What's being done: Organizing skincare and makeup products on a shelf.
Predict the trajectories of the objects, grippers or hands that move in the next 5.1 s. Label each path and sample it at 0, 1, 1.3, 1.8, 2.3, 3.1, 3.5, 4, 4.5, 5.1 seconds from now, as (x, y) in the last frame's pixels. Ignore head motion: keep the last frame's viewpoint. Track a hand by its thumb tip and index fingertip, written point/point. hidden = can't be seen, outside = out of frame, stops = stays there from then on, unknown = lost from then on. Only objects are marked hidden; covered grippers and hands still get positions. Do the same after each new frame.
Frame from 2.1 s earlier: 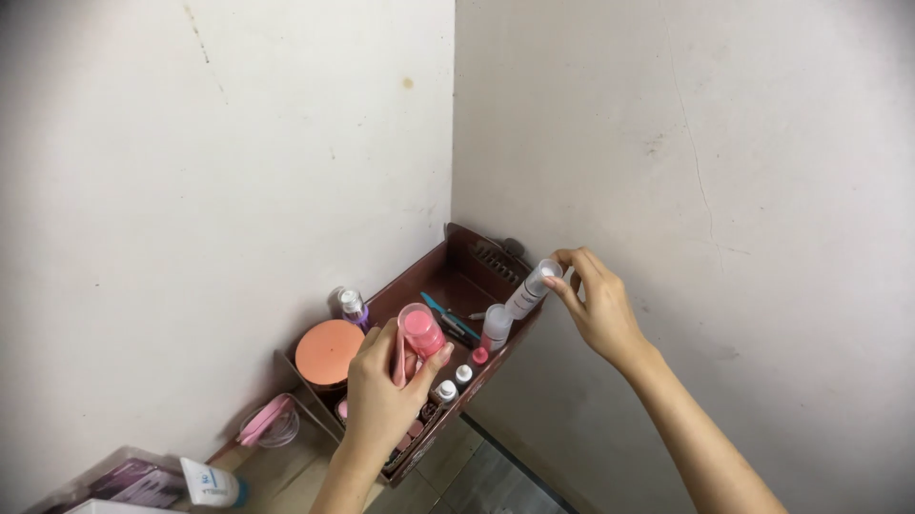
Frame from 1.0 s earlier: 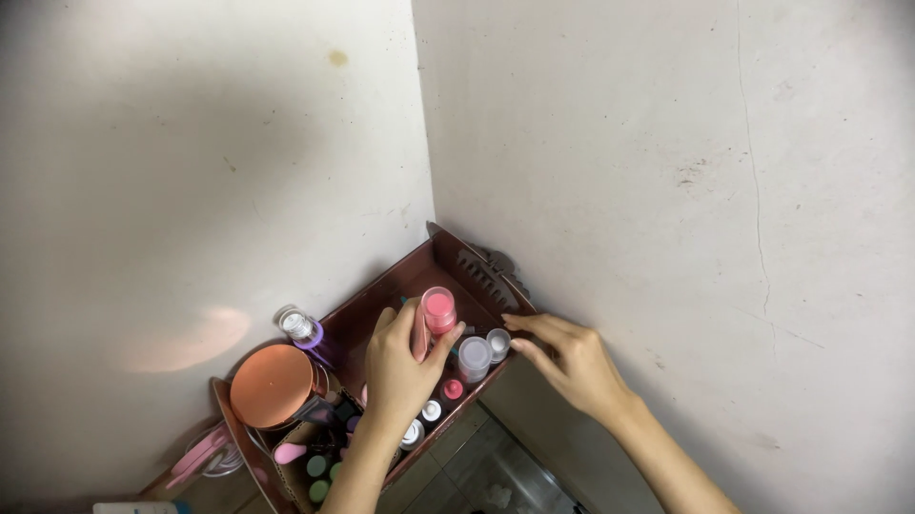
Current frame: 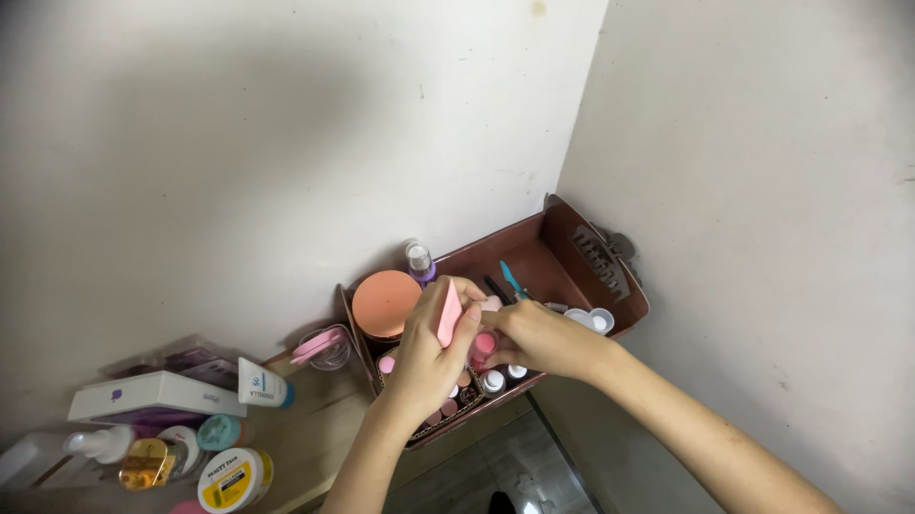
pink squeeze tube: (449, 314) (518, 322) (509, 339) (512, 343) (515, 341) (499, 343) stops
small white carton: hidden hidden hidden hidden hidden (18, 469) (18, 469) (19, 474) outside (532, 395)
left hand: (477, 308)/(476, 301) (532, 343)/(516, 267) (501, 359)/(509, 290) (503, 356)/(507, 301) (516, 358)/(508, 296) outside/(96, 484) outside outside outside (483, 364)/(487, 334)
right hand: (489, 364)/(484, 336) (531, 330)/(536, 316) (523, 343)/(519, 324) (520, 354)/(518, 334) (525, 360)/(520, 315) (146, 476)/(136, 445) (55, 470)/(34, 440) (41, 467)/outside outside (543, 390)/(551, 343)

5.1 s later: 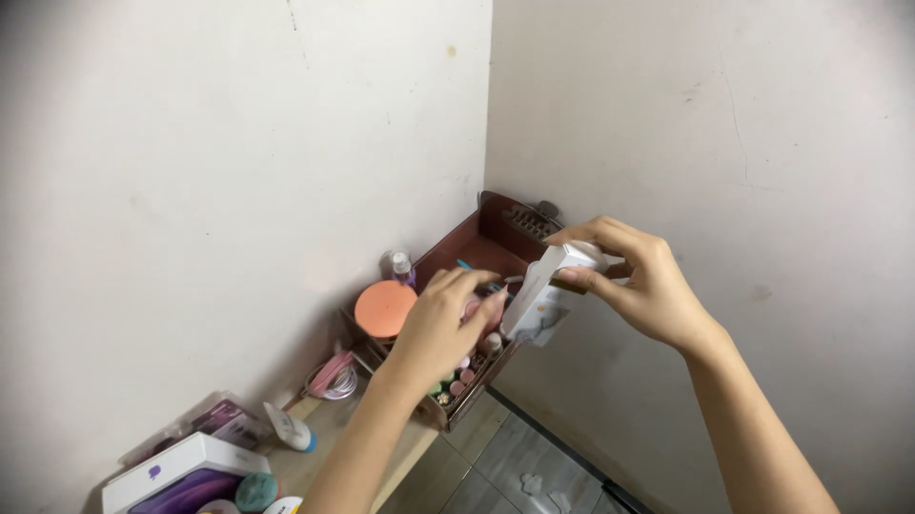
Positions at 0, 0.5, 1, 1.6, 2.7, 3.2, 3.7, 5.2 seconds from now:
small white carton: (550, 290) (546, 214) (556, 216) (551, 235) (508, 279) stops
teal eyebrow razor: (466, 266) (466, 266) (479, 292) hidden (475, 260) stops
black makeup pencil: (508, 236) (508, 236) hidden hidden (475, 272) (461, 282) stops
clear sleeve of makeup brushes: hidden hidden hidden hidden (417, 345) (400, 360) (419, 321) (417, 311)
left hand: (501, 299)/(492, 279) (483, 291)/(494, 268) (489, 308)/(501, 294) (489, 279)/(492, 279) (475, 265)/(469, 261) (414, 375)/(390, 349) (422, 324)/(408, 302) (265, 439)/(260, 445)
right hand: (557, 281)/(547, 250) (557, 201)/(558, 184) (572, 205)/(574, 185) (571, 223)/(572, 206) (525, 277)/(487, 260) (427, 359)/(406, 341) (435, 320)/(431, 308) (304, 448)/(292, 432)

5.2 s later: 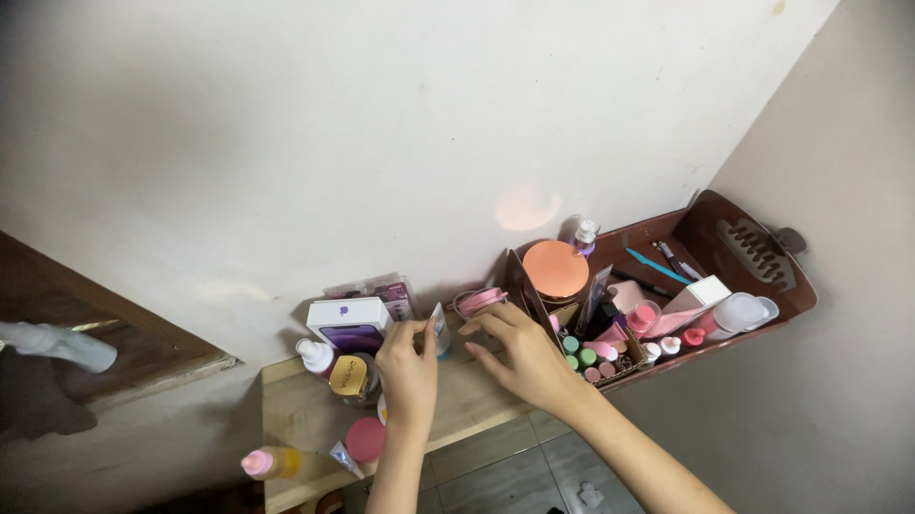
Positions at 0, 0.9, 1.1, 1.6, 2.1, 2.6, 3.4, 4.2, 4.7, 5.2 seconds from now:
white tube with blue cap: (439, 331) (799, 249) (760, 268) (738, 288) (745, 294) stops
bottle with gold cap: (352, 377) (352, 377) (352, 377) (352, 377) (352, 377) (352, 377) (360, 366) (453, 381) (462, 372) (462, 372)
white and yellow cream jar: (385, 408) (385, 408) (385, 408) (385, 408) (385, 408) (385, 408) (385, 408) (385, 408) (405, 397) (441, 404)
jar with pink lid: (366, 440) (366, 440) (366, 440) (366, 440) (366, 440) (366, 440) (366, 440) (366, 440) (363, 427) (379, 423)
left hand: (431, 323)/(426, 325) (740, 290)/(733, 252) (734, 302)/(716, 276) (736, 301)/(732, 279) (724, 265)/(713, 250) (525, 306)/(528, 289) (348, 417)/(319, 380) (385, 451)/(331, 400) (377, 445)/(344, 408) (398, 438)/(357, 405)
right hand: (471, 349)/(467, 331) (826, 242)/(820, 232) (787, 261)/(780, 251) (756, 281)/(742, 279) (782, 258)/(772, 248) (602, 282)/(587, 265) (345, 392)/(351, 345) (431, 408)/(442, 365) (383, 427)/(405, 380) (421, 436)/(444, 386)

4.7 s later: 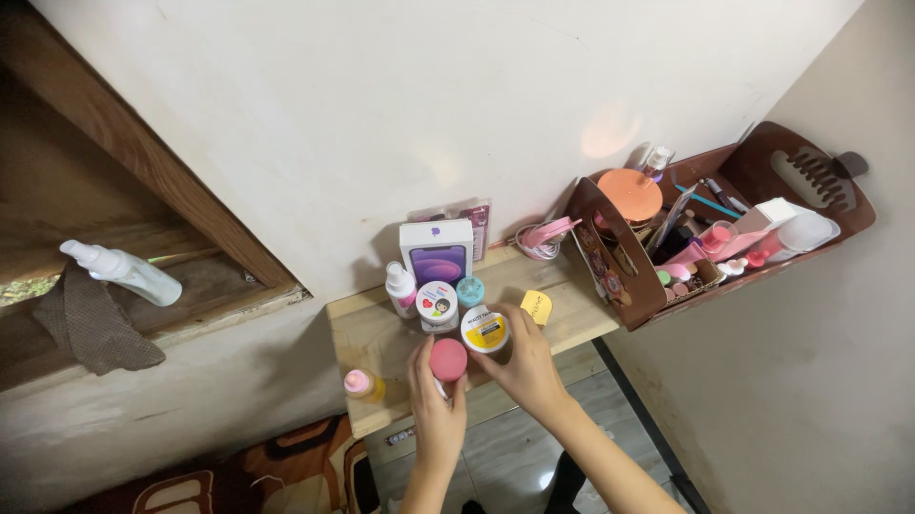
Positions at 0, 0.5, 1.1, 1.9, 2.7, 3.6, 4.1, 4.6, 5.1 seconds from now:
white and yellow cream jar: (485, 328) (535, 326) (660, 164) (685, 160) stops
jar with pink lid: (448, 358) (473, 348) (606, 246) (835, 160) (735, 168) (727, 167) (721, 161) (728, 143) (725, 147)
left hand: (463, 374)/(431, 339) (493, 361)/(455, 328) (627, 264)/(593, 216) (833, 191)/(833, 109) (732, 184)/(738, 151) (716, 187)/(732, 146) (727, 186)/(723, 142) (734, 168)/(728, 125) (730, 175)/(724, 137)
right hand: (473, 354)/(493, 307) (527, 352)/(551, 301) (654, 177)/(676, 128) (850, 180)/(821, 133) (715, 242)/(701, 225) (699, 229)/(685, 234) (692, 257)/(664, 245) (707, 256)/(676, 252) (700, 248)/(692, 232)

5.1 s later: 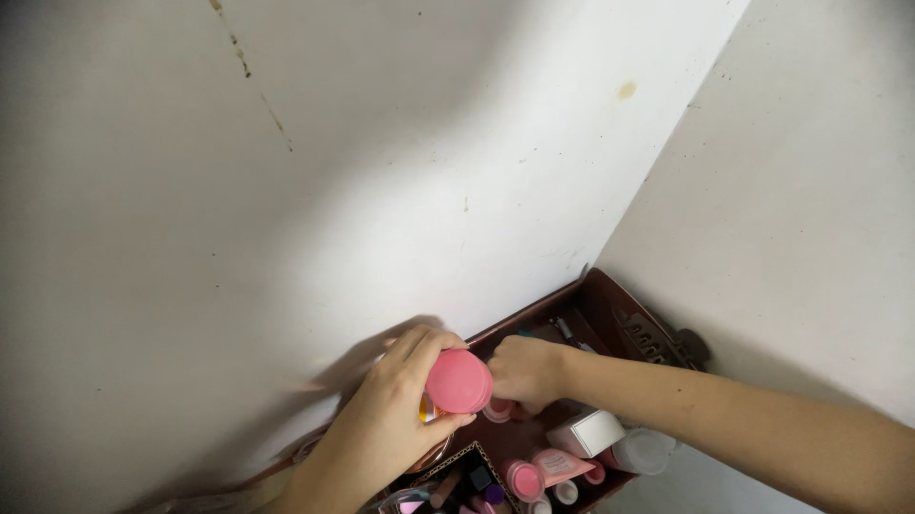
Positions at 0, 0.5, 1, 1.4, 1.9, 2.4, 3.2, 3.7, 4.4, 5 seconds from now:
jar with pink lid: (459, 381) (465, 385) (518, 401) (528, 427) (523, 421) stops
small round blush pot: (499, 408) (503, 409) (555, 342) (633, 331) (671, 347) outside outside outside outside outside
pink square compact: hidden hidden hidden (635, 340) (675, 356) (569, 505) outside outside outside outside
left hand: (470, 419)/(459, 362) (478, 420)/(467, 360) (513, 428)/(528, 379) (512, 414)/(545, 396) (567, 415)/(576, 369) (523, 511)/(529, 501) outside outside outside outside
right hand: (519, 418)/(508, 397) (510, 426)/(507, 390) (540, 357)/(566, 333) (597, 345)/(633, 326) (632, 361)/(674, 341) outside/(559, 502) outside outside/(531, 502) outside outside

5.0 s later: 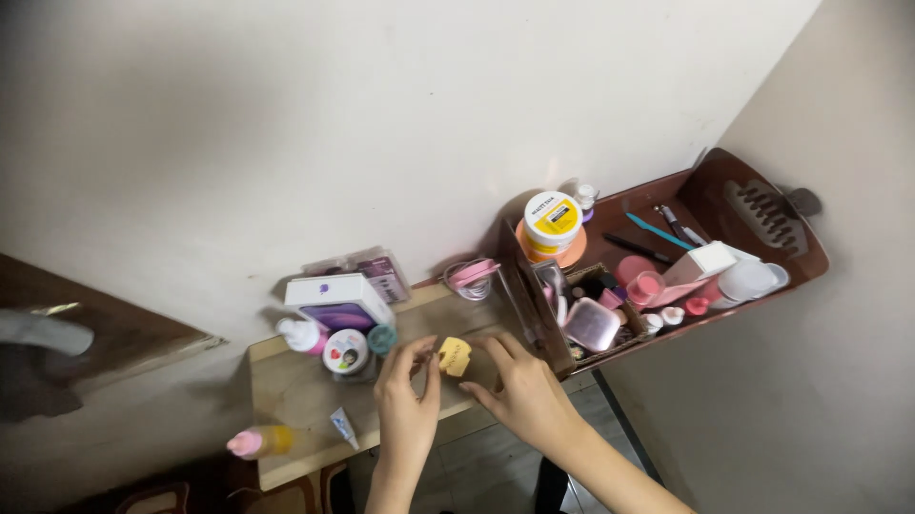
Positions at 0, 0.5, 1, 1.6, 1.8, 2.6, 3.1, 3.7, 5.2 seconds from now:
bottle with gold cap: (453, 357) (421, 372) (422, 373) (430, 377) (491, 330) (657, 240) (655, 265) hidden (611, 280)
clear jar with cartoon lid: (346, 353) (346, 353) (353, 373) (349, 398) (391, 352) (639, 215) (655, 206) (675, 200) (676, 227)
left hand: (434, 358)/(432, 339) (368, 393)/(292, 383) (373, 391)/(316, 375) (369, 409)/(320, 381) (413, 368)/(370, 323) (660, 233)/(638, 184) (675, 222)/(658, 173) (695, 217)/(686, 167) (620, 234)/(613, 241)
right hand: (468, 389)/(471, 344) (401, 398)/(412, 354) (398, 397)/(411, 355) (406, 401)/(416, 351) (470, 366)/(473, 300) (681, 252)/(655, 229) (674, 263)/(657, 250) (686, 188)/(652, 191) (684, 229)/(671, 199)

